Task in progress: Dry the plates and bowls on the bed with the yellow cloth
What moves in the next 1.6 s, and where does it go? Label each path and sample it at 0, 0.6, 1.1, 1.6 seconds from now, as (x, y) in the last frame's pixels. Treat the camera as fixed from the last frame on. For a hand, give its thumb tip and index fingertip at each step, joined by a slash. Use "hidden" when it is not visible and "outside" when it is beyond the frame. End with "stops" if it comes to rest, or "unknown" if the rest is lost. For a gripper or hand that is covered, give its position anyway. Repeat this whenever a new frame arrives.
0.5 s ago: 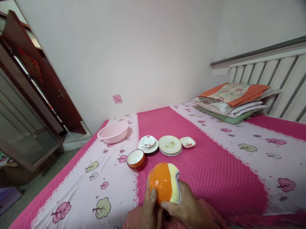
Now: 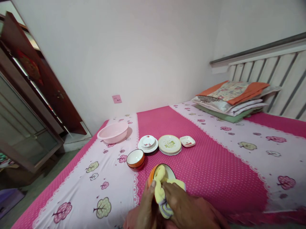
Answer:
yellow cloth: (177, 184) (181, 185) (191, 168) (177, 191)
orange bowl with white inside: hidden (159, 187) (169, 198) hidden

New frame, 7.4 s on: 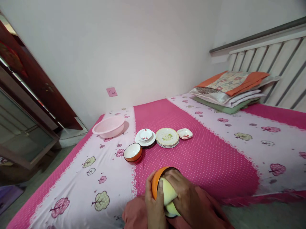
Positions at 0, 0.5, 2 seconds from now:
yellow cloth: (169, 196) (197, 186) hidden
orange bowl with white inside: (164, 188) (161, 188) (155, 179)
left hand: (163, 181)/(156, 174) (154, 175)/(151, 170) (150, 185)/(144, 172)
right hand: (173, 189)/(160, 182) (197, 182)/(192, 178) unknown

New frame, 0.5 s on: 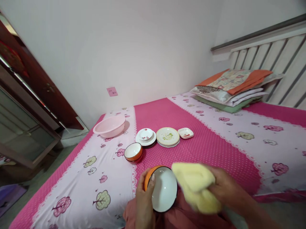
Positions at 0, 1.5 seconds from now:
orange bowl with white inside: (161, 188) (156, 179)
left hand: (154, 175)/(151, 169) (150, 184)/(144, 172)

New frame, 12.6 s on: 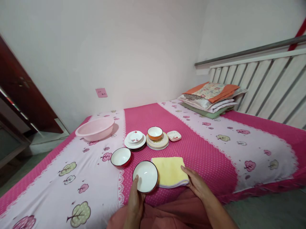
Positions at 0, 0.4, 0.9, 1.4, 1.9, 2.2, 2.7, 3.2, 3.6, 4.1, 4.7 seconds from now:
yellow cloth: (170, 172) (180, 165) (168, 163) (168, 163) (167, 163) (167, 163) (167, 163) (167, 163) (168, 163) (164, 166) (154, 137)
orange bowl with white inside: (146, 177) (145, 177) (146, 178) (145, 177) (146, 178) (134, 184) (139, 144) (139, 141) (134, 141) (137, 143) (140, 143)
left hand: (139, 176)/(140, 171) (139, 175)/(140, 171) (139, 175)/(140, 171) (139, 175)/(140, 171) (138, 177)/(138, 172) (130, 182)/(129, 174) (128, 145)/(131, 139) (127, 138)/(134, 135) (123, 139)/(129, 136) (124, 142)/(128, 138) (131, 140)/(133, 137)
right hand: (181, 167)/(178, 170) (191, 162)/(191, 161) (168, 164)/(167, 160) (167, 160)/(164, 154) (163, 164)/(160, 156) (163, 163)/(160, 156) (163, 162)/(161, 155) (163, 161)/(160, 154) (168, 154)/(166, 150) (162, 159)/(164, 159) (154, 136)/(154, 130)

